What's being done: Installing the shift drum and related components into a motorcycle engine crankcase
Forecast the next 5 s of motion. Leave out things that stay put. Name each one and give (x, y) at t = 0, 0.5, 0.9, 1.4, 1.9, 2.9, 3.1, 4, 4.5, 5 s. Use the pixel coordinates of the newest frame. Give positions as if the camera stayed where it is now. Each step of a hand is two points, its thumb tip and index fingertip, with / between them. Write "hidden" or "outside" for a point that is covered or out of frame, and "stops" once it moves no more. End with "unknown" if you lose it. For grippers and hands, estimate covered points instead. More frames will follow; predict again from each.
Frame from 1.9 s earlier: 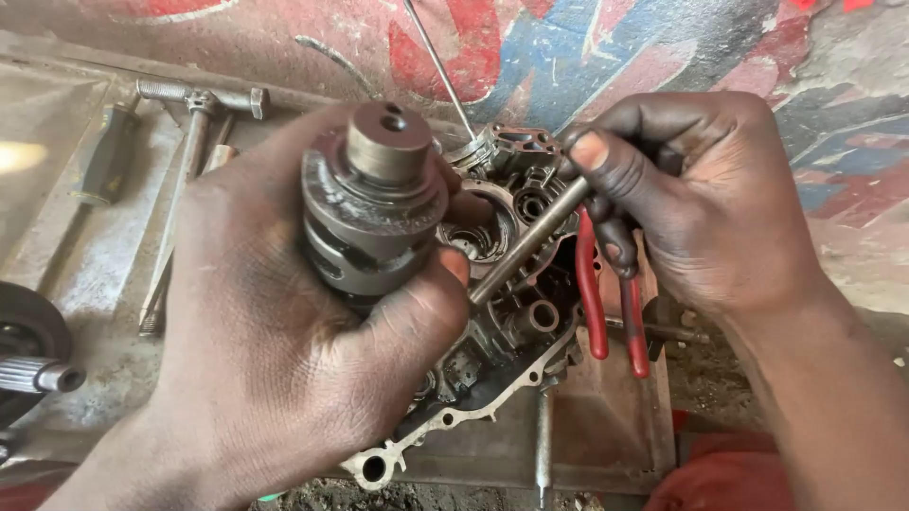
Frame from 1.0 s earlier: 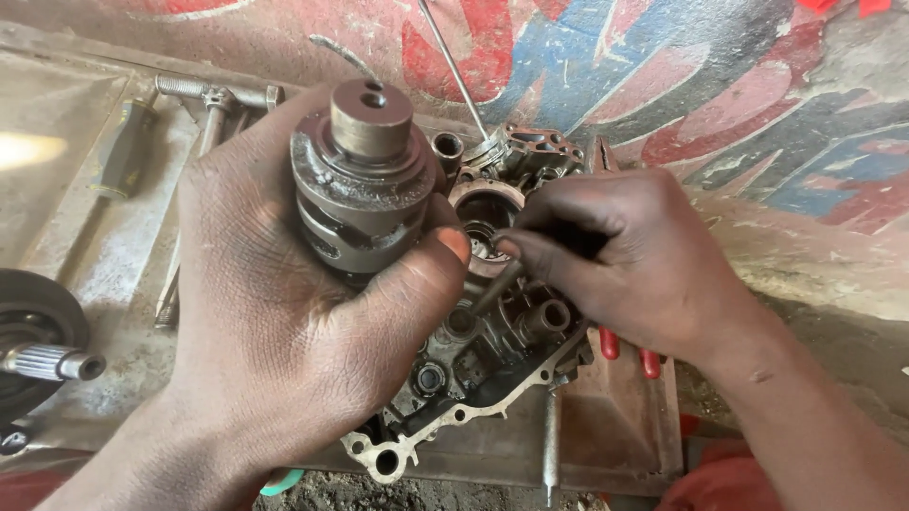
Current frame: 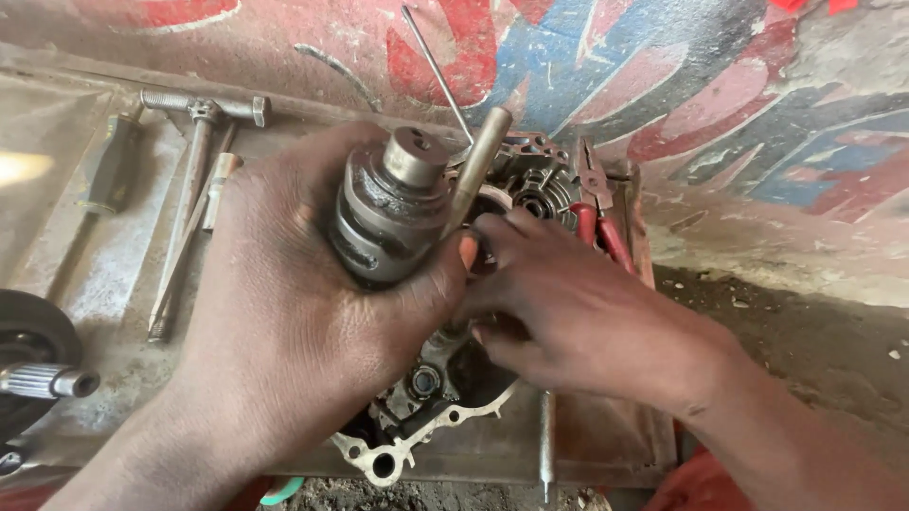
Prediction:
grooved steel shift drum: (391, 210) (407, 222) (399, 223) (403, 222) (408, 232) (515, 262) (576, 228) (557, 224) (558, 225) (577, 232)
short steel shift fork shaft: (473, 177) (480, 190) (474, 192) (474, 193) (479, 195) hidden hidden (579, 144) (580, 139) (605, 131)
long double-ended screwdriver blade: (192, 227) (192, 227) (192, 227) (192, 227) (192, 227) (192, 227) (192, 227) (192, 227) (150, 147) (247, 190)
left hand: (464, 241)/(435, 220) (452, 258)/(430, 245) (455, 254)/(420, 247) (455, 254)/(421, 251) (457, 263)/(434, 241) (563, 326)/(521, 126) (319, 186)/(324, 113) (150, 236)/(142, 250) (145, 151)/(160, 164) unknown
right hand: (475, 350)/(460, 345) (501, 330)/(420, 327) (490, 336)/(452, 333) (487, 341)/(464, 345) (480, 337)/(464, 346) (559, 195)/(487, 202) (597, 162)/(545, 172) (567, 157)/(519, 179) (567, 151)/(520, 173) (573, 155)/(545, 181)

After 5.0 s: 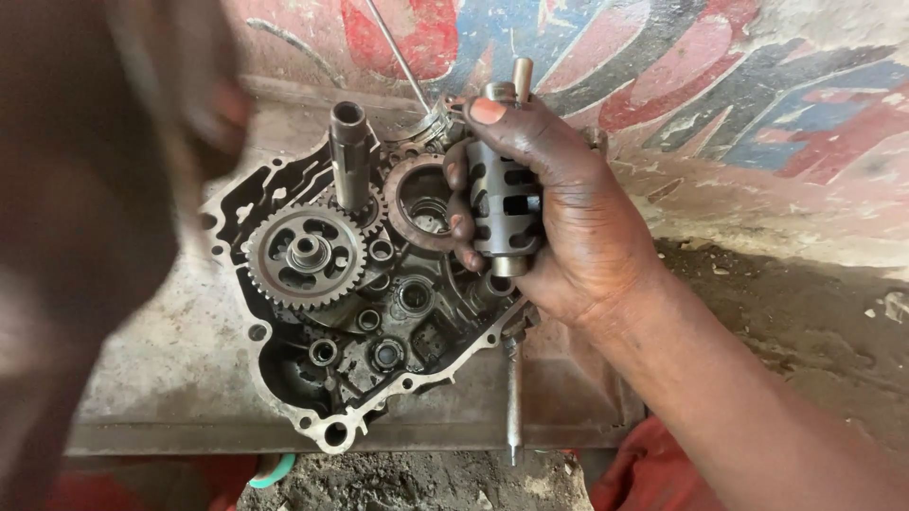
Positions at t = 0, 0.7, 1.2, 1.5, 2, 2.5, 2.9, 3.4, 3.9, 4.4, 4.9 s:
grooved steel shift drum: (504, 192) (496, 194) (522, 157) (556, 154) (516, 174) (469, 157) (468, 163) (272, 116) (144, 102) (186, 129) (211, 134)
short steel shift fork shaft: (523, 85) (547, 71) (563, 61) (572, 55) (563, 89) (516, 136) (520, 191) (375, 200) (275, 164) (300, 190) (315, 196)
long double-ended screwdriver blade: (192, 173) (464, 282) (449, 122) (487, 98) (530, 91) (498, 37) (530, 43) (548, 113) (411, 133) (405, 130) (413, 130)
right hand: (488, 110)/(473, 142) (471, 95)/(462, 145) (502, 92)/(478, 100) (541, 83)/(534, 96) (508, 104)/(491, 113) (582, 30)/(444, 79) (591, 49)/(472, 67) (568, 74)/(624, 21) (396, 168)/(402, 155) (388, 167)/(403, 164) (394, 165)/(407, 162)

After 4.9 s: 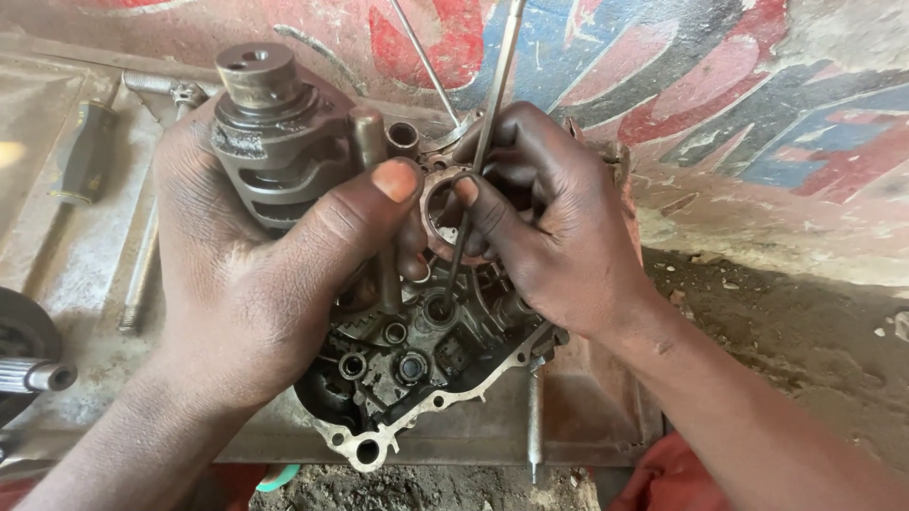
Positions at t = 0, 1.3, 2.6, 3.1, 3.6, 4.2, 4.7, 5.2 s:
long double-ended screwdriver blade: (483, 150) (528, 198) (506, 170) (525, 179) (512, 167) stops
left hand: (405, 167)/(359, 171) (407, 166)/(370, 176) (404, 173)/(362, 190) (404, 171)/(367, 185) (408, 171)/(369, 185) (411, 171)/(371, 183) (408, 172)/(365, 188) (409, 174)/(375, 188)
right hand: (450, 181)/(462, 178) (525, 140)/(506, 111) (433, 232)/(447, 261) (435, 235)/(472, 266) (434, 222)/(436, 251) (437, 210)/(450, 251) (445, 195)/(488, 240) (446, 192)/(475, 240)

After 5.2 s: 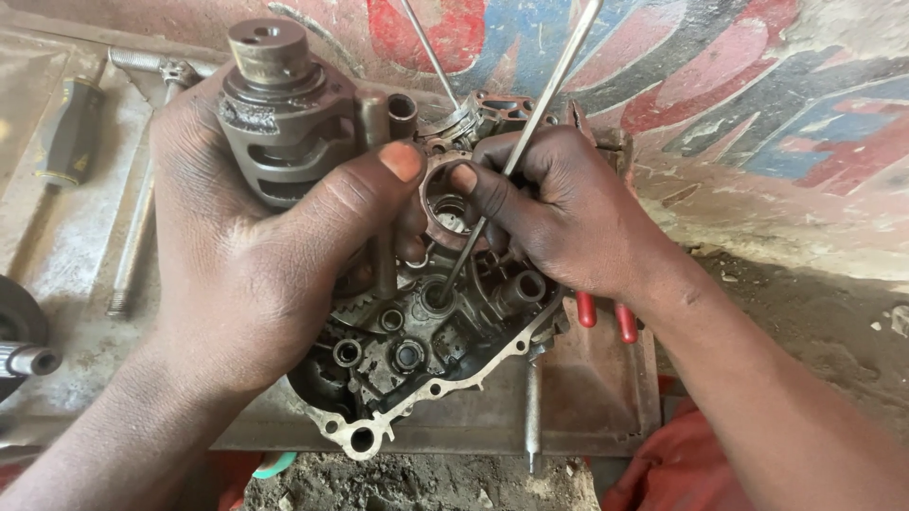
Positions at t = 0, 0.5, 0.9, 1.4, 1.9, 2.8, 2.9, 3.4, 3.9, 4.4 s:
grooved steel shift drum: (288, 122) (287, 121) (289, 123) (289, 123) (286, 126) (504, 335) (507, 359) (329, 191) (284, 150) (327, 181)
short steel shift fork shaft: (381, 196) (379, 194) (381, 196) (382, 195) (379, 196) (401, 183) (403, 181) (413, 175) (370, 196) (405, 217)
long double-ended screwdriver blade: (520, 148) (515, 148) (521, 148) (505, 157) (489, 145) (492, 141) (490, 139) (495, 138) (480, 139) (496, 136)
left hand: (411, 150)/(375, 166) (411, 148)/(375, 168) (410, 146)/(370, 170) (410, 149)/(372, 159) (411, 146)/(379, 176) (509, 394)/(548, 297) (500, 408)/(538, 306) (463, 326)/(482, 241) (444, 186)/(403, 126) (472, 191)/(414, 143)
right hand: (449, 173)/(479, 225) (440, 184)/(451, 227) (446, 180)/(450, 220) (428, 219)/(425, 240) (417, 181)/(436, 238) (424, 203)/(423, 226) (424, 200)/(435, 235) (434, 204)/(435, 235) (420, 210)/(425, 233) (440, 197)/(432, 222)

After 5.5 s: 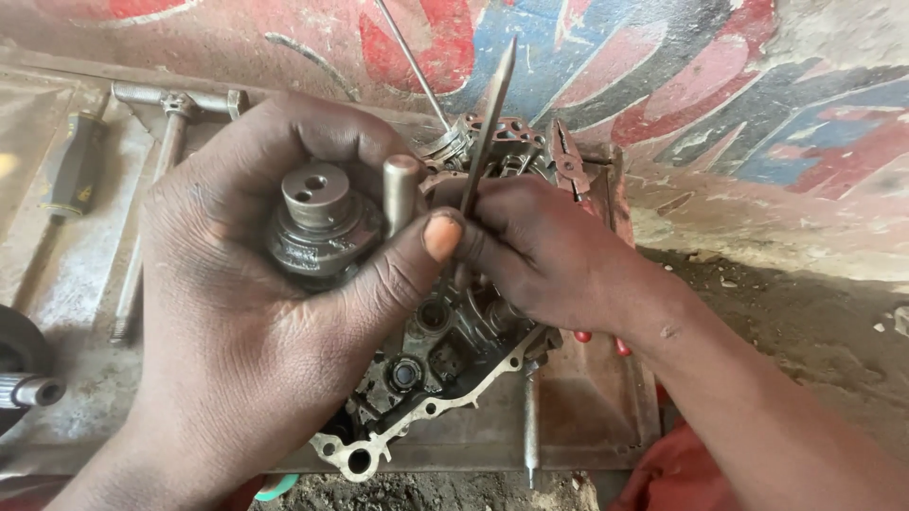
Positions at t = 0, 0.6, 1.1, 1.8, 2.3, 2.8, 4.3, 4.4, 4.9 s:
grooved steel shift drum: (324, 224) (385, 244) (521, 97) (458, 197) (451, 218) stops
short steel shift fork shaft: (398, 234) (452, 202) (561, 127) (472, 174) (492, 187) stops
long double-ended screwdriver blade: (481, 156) (628, 115) (594, 101) (489, 167) (567, 116) (483, 168) (436, 157) (437, 155) (454, 155)
left hand: (415, 237)/(365, 211) (538, 211)/(497, 198) (577, 113)/outside (489, 359)/(458, 377) (426, 383)/(424, 374) (428, 403)/(403, 405) (466, 388)/(423, 384) (464, 389)/(426, 385) (461, 392)/(411, 399)
right hand: (444, 234)/(442, 252) (545, 165)/(486, 159) (529, 125)/(521, 159) (441, 204)/(483, 190) (539, 42)/(495, 144) (435, 201)/(442, 244) (406, 182)/(452, 226) (410, 179)/(457, 223) (417, 190)/(430, 240)

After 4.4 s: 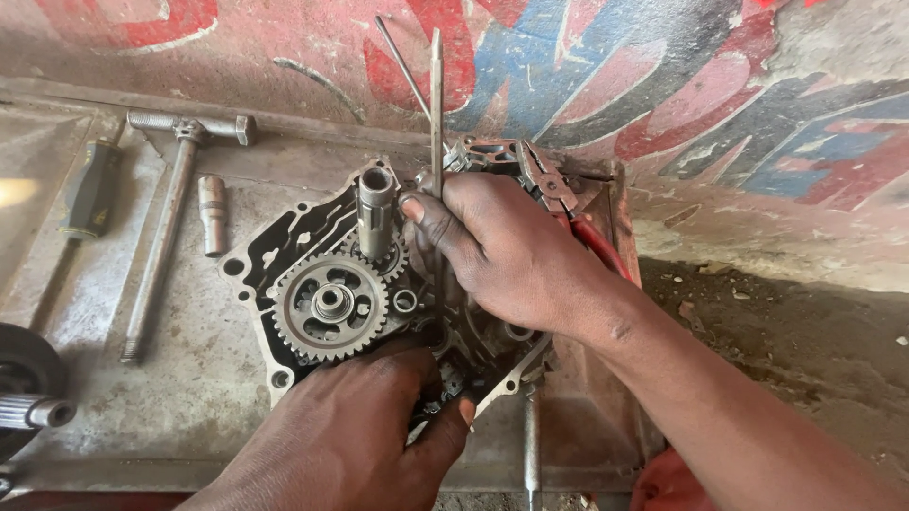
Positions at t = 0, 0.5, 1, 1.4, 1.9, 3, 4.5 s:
long double-ended screwdriver blade: (438, 182) (453, 184) (478, 186) (468, 189) (483, 189) (435, 198) (419, 186)
left hand: (465, 412)/(428, 406) (462, 413)/(414, 419) (461, 422)/(417, 408) (468, 432)/(422, 408) (469, 421)/(416, 416) (468, 419)/(429, 394) (477, 413)/(439, 389)
right hand: (411, 206)/(457, 247) (416, 220)/(430, 265) (436, 213)/(444, 265) (429, 228)/(436, 268) (438, 225)/(446, 268) (405, 246)/(401, 252) (389, 213)/(428, 256)

